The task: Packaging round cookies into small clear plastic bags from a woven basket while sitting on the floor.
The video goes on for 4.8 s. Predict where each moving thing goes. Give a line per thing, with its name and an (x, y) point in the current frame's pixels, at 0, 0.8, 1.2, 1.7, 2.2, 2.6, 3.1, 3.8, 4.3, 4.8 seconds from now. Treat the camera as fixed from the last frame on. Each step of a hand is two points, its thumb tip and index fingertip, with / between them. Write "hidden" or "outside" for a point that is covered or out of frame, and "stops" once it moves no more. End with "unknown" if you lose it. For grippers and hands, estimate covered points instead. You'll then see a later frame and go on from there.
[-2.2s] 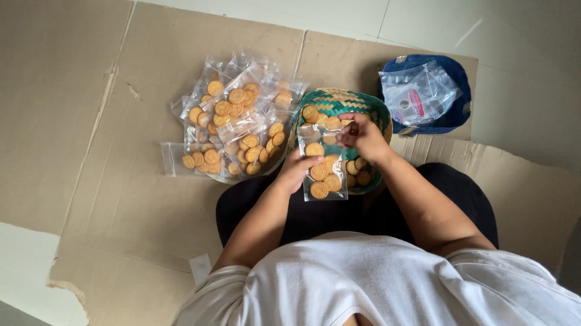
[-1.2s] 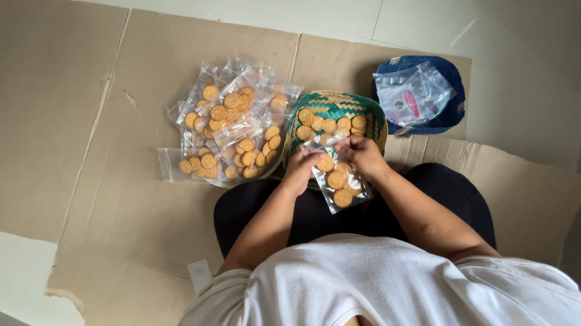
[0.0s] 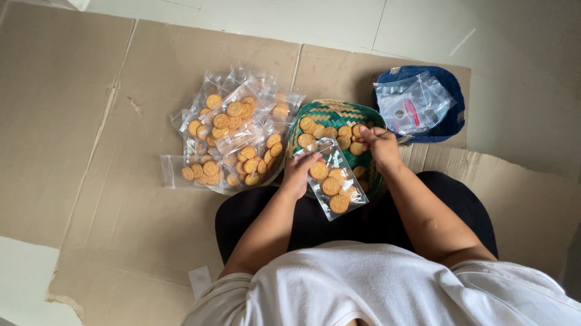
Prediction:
right hand: (361, 128)/(360, 137) (323, 161)/(325, 157) (326, 155)/(329, 156) (328, 153)/(326, 155) (327, 157)/(327, 159) (335, 144)/(334, 154) (323, 158)/(329, 159) (329, 149)/(333, 157) (323, 154)/(326, 156) (320, 162)/(325, 158)

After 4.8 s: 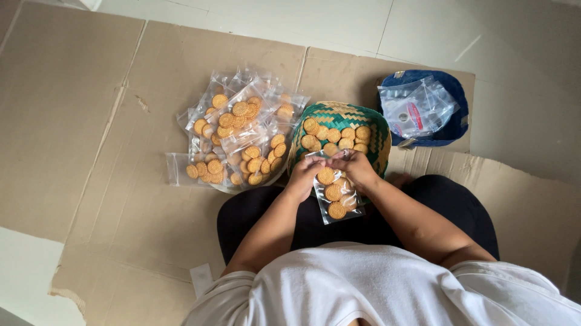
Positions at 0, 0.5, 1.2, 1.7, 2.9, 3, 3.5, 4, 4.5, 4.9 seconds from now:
clear bag filled with cookies: (337, 188) (336, 186) (334, 188) (334, 189) (331, 184) (331, 184) (328, 178) (341, 147) (264, 102) (222, 86)
left hand: (325, 163)/(325, 159) (321, 159)/(320, 158) (323, 159)/(320, 160) (326, 160)/(326, 160) (317, 155)/(315, 158) (317, 155)/(315, 158) (309, 150)/(308, 155) (335, 170)/(330, 163) (259, 134)/(253, 120) (208, 113)/(211, 96)
right hand: (325, 164)/(330, 160) (338, 155)/(340, 156) (340, 157)/(342, 156) (332, 163)/(335, 160) (343, 152)/(347, 156) (344, 151)/(347, 155) (333, 173)/(333, 172) (346, 152)/(347, 151) (401, 148)/(404, 157) (425, 169)/(430, 174)

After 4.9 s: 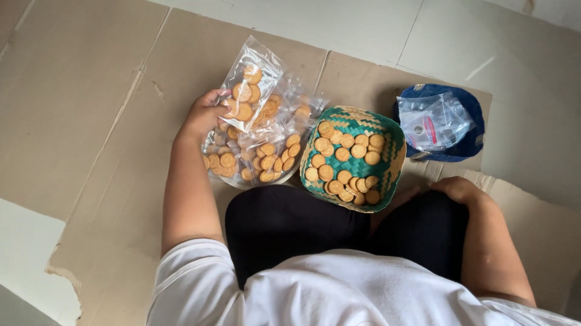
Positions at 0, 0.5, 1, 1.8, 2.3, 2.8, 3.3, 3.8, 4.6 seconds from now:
clear bag filled with cookies: (249, 85) (268, 107) (278, 103) stops
small clear zip bag: hidden hidden hidden (464, 109) (335, 176) (334, 185) (335, 190) (335, 191) (342, 196)
left hand: (227, 111)/(231, 94) (240, 118)/(241, 106) (283, 130)/(294, 113) (332, 192)/(337, 183) (311, 154)/(347, 158) (313, 155)/(348, 152) (324, 168)/(355, 163) (325, 168)/(357, 164) (345, 191)/(361, 180)
right hand: (432, 184)/(436, 190) (434, 183)/(440, 186) (424, 144)/(433, 134) (464, 119)/(466, 111) (357, 196)/(343, 187) (372, 214)/(361, 196) (342, 180)/(359, 145) (351, 172)/(356, 154) (364, 193)/(365, 191)

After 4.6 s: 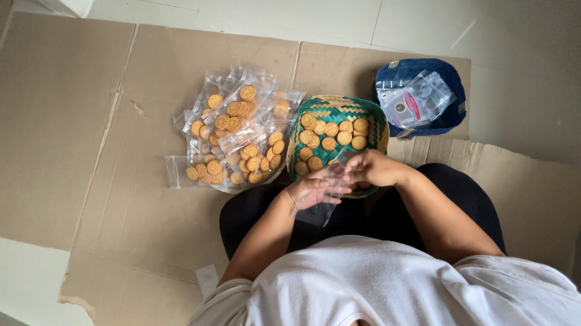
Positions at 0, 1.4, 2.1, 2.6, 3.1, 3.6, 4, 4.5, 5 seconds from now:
small clear zip bag: (325, 188) (325, 179) (309, 151) (313, 150) (314, 155) (323, 168) (329, 170) (328, 171) (312, 160)
round golden cookie: hidden hidden hidden hidden (350, 138) (363, 122) (348, 140) (335, 158) (307, 150)
left hand: (327, 183)/(344, 168) (319, 159)/(336, 163) (287, 144)/(315, 146) (289, 142)/(315, 143) (294, 141)/(319, 150) (309, 149)/(330, 163) (317, 151)/(335, 168) (330, 169)/(333, 170) (314, 169)/(323, 157)
right hand: (347, 182)/(348, 180) (339, 173)/(343, 173) (315, 140)/(309, 130) (331, 161)/(333, 152) (358, 136)/(358, 131) (372, 122)/(369, 116) (355, 141)/(355, 133) (345, 146)/(347, 153) (351, 158)/(352, 140)

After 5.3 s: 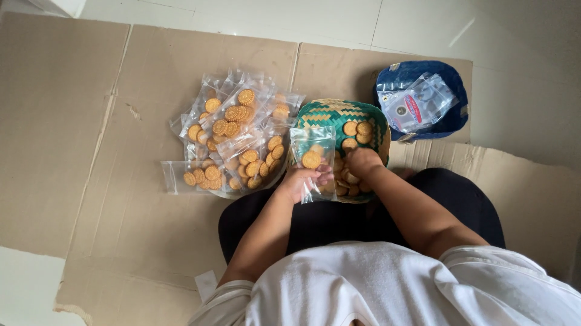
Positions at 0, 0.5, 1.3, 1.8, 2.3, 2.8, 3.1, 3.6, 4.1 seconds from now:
small clear zip bag: (313, 165) (324, 171) (325, 174) (324, 184) (321, 181) (320, 150) (317, 154) (315, 154) (313, 159)
round golden cookie: (311, 160) (319, 165) (321, 168) (322, 180) (319, 180) (317, 151) stops
round golden cookie: hidden (349, 126) (337, 160) (336, 167) (335, 171) (331, 157) (322, 162) (317, 162) (312, 164)
left hand: (318, 174)/(324, 159) (326, 178)/(330, 171) (329, 179)/(331, 175) (325, 172)/(327, 170) (316, 161)/(324, 155) (311, 161)/(307, 151) (315, 163)/(308, 152) (308, 156)/(305, 152) (308, 156)/(304, 154)
right hand: (356, 160)/(357, 161) (355, 126)/(357, 117) (340, 167)/(339, 159) (337, 167)/(331, 158) (338, 170)/(332, 161) (343, 161)/(337, 147) (343, 164)/(336, 157) (335, 159)/(330, 151) (323, 167)/(324, 157)

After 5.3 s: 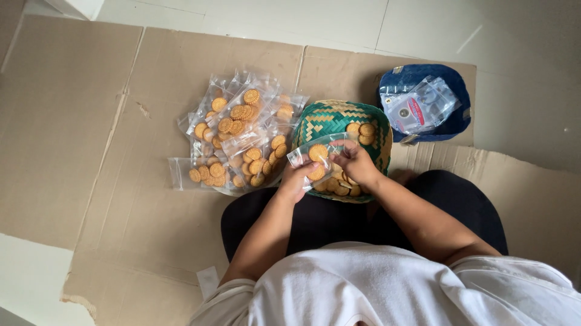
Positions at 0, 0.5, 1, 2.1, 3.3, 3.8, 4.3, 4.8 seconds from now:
round golden cookie: (319, 153) (318, 153) (319, 150) (311, 161) (303, 155) (322, 157) (333, 154) (335, 156)
left hand: (319, 164)/(315, 157) (317, 161)/(313, 153) (314, 157)/(309, 151) (320, 166)/(317, 158) (307, 159)/(304, 155) (319, 169)/(313, 154) (316, 164)/(314, 157) (317, 169)/(315, 156)
right hand: (329, 158)/(329, 145) (330, 158)/(329, 150) (333, 161)/(330, 153) (327, 173)/(320, 161) (346, 149)/(345, 139) (347, 150)/(347, 149) stops

